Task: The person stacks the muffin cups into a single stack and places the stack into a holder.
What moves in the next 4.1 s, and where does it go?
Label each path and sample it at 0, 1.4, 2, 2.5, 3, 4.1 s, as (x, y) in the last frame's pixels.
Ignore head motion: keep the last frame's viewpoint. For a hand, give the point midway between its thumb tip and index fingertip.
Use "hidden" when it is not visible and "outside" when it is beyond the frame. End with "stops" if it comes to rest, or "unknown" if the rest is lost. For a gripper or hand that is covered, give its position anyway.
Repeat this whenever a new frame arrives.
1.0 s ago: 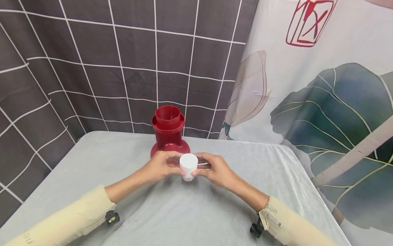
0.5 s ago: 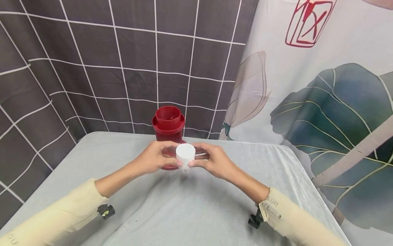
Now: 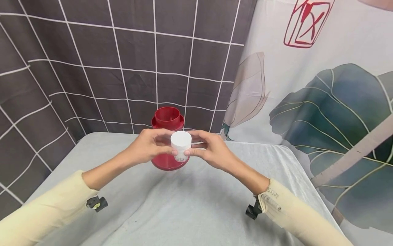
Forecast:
stack of white muffin cups: (181, 146) (173, 104) (175, 102) (174, 105) (173, 107) (153, 156)
left hand: (179, 145) (170, 103) (167, 98) (166, 102) (165, 106) (163, 111)
right hand: (187, 145) (178, 100) (174, 97) (172, 101) (172, 105) (178, 108)

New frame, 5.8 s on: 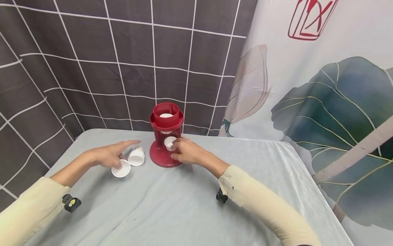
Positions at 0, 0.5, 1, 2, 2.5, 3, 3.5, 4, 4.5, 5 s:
stack of white muffin cups: (136, 156) (136, 156) (140, 159) (144, 154) (145, 155) (147, 152) (149, 152) (151, 151) (158, 138) (160, 103)
white paper muffin cup: (170, 143) (174, 142) (171, 145) (160, 140) (152, 142) (147, 147) hidden hidden hidden hidden
white paper muffin cup: (121, 169) (127, 166) (139, 161) (143, 150) hidden hidden hidden hidden hidden hidden
left hand: (130, 155) (138, 152) (145, 154) (147, 152) (151, 144) (154, 146) (156, 151) (158, 149) (160, 137) (161, 102)
right hand: (173, 154) (171, 155) (171, 157) (165, 151) (160, 154) (157, 157) (157, 154) (157, 151) (163, 140) (168, 105)

